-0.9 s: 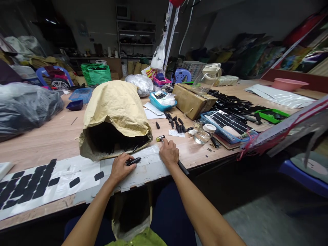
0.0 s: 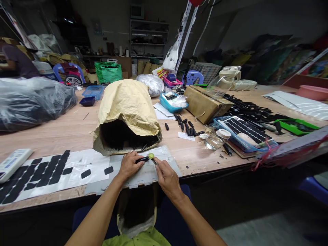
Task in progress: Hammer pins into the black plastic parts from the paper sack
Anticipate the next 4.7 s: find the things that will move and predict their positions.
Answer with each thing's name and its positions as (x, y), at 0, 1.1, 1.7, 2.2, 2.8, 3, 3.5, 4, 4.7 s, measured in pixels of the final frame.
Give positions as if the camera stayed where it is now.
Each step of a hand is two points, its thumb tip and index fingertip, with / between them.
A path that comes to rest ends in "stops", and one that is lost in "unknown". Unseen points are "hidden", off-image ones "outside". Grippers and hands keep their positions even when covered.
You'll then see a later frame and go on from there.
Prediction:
small hammer with yellow-tipped head: (153, 160) (171, 142) (170, 141) (171, 142) (171, 141) (171, 141) (170, 141) (167, 147) (148, 160)
black plastic part: (142, 159) (142, 160) (148, 204) hidden hidden hidden hidden hidden hidden
left hand: (143, 161)/(145, 158) (143, 161)/(145, 158) (149, 210)/(151, 206) (153, 214)/(155, 208) (113, 140)/(109, 134) (112, 139)/(107, 134) (143, 161)/(146, 154) (144, 160)/(145, 158) (144, 160)/(146, 158)
right hand: (158, 165)/(153, 157) (173, 146)/(172, 141) (173, 145)/(173, 141) (173, 146)/(173, 141) (173, 145)/(173, 141) (172, 145)/(173, 141) (172, 145)/(173, 141) (168, 151)/(165, 142) (153, 165)/(148, 156)

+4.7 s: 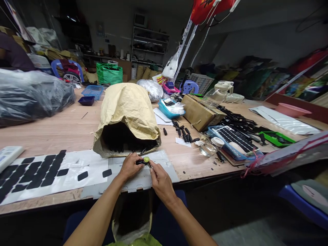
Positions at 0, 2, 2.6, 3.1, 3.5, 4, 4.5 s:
small hammer with yellow-tipped head: (149, 163) (170, 147) (170, 146) (170, 147) (170, 147) (153, 165) (150, 164)
left hand: (143, 163)/(145, 162) (149, 217)/(152, 218) (120, 139)/(116, 137) (145, 165)/(145, 162) stops
right hand: (153, 169)/(148, 160) (172, 151)/(171, 145) (172, 151)/(171, 145) (171, 151)/(170, 145) (172, 153)/(170, 146) (158, 171)/(153, 161) (155, 169)/(151, 160)

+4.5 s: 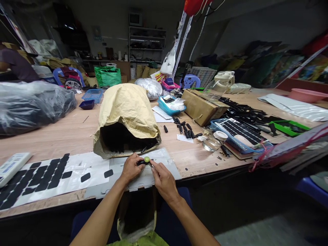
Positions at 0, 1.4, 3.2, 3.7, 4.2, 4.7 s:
small hammer with yellow-tipped head: (149, 163) (168, 143) stops
right hand: (155, 168)/(150, 158) (170, 148)/(169, 141) stops

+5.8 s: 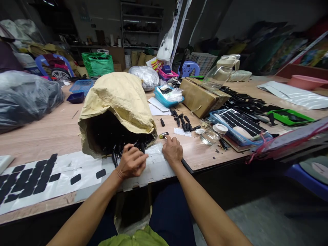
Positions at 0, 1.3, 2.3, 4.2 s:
small hammer with yellow-tipped head: (166, 137) (165, 138) (148, 173) (167, 143)
left hand: (144, 161)/(149, 157) (137, 170)/(138, 167) (137, 174)/(139, 169) (144, 211)/(146, 205)
right hand: (167, 143)/(167, 136) (168, 143)/(166, 136) (154, 180)/(147, 170) (170, 150)/(167, 142)

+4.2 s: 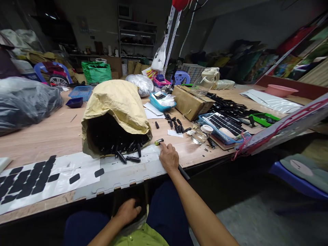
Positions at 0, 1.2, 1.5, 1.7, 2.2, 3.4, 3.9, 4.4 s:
small hammer with yellow-tipped head: (161, 143) (160, 144) (142, 164) (142, 166) (148, 158) (161, 144) stops
black plastic part: (121, 157) (133, 167) (133, 166) (133, 167) (133, 167) hidden hidden hidden
left hand: (141, 209)/(143, 204) (133, 169)/(134, 166) stops
right hand: (164, 149)/(161, 143) (163, 149)/(160, 143) (147, 171)/(142, 162) (147, 171)/(142, 163) (153, 163)/(149, 155) (163, 150)/(162, 143) stops

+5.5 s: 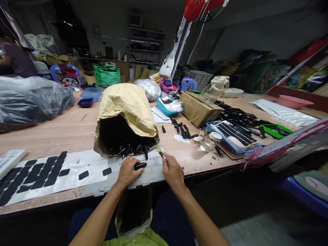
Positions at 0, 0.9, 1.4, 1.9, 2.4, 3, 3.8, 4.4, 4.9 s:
small hammer with yellow-tipped head: (161, 153) (168, 147) (168, 147) (168, 148) (171, 151) stops
black plastic part: (146, 153) (146, 153) (145, 152) (143, 162) (146, 167) (152, 189) (155, 203) (152, 203) (158, 211)
right hand: (165, 160)/(161, 152) (170, 153)/(168, 146) (169, 153)/(168, 146) (168, 155)/(167, 147) (151, 171)/(148, 166) (156, 195)/(154, 188) (159, 211)/(159, 211) (156, 212)/(157, 212) (159, 215)/(164, 219)

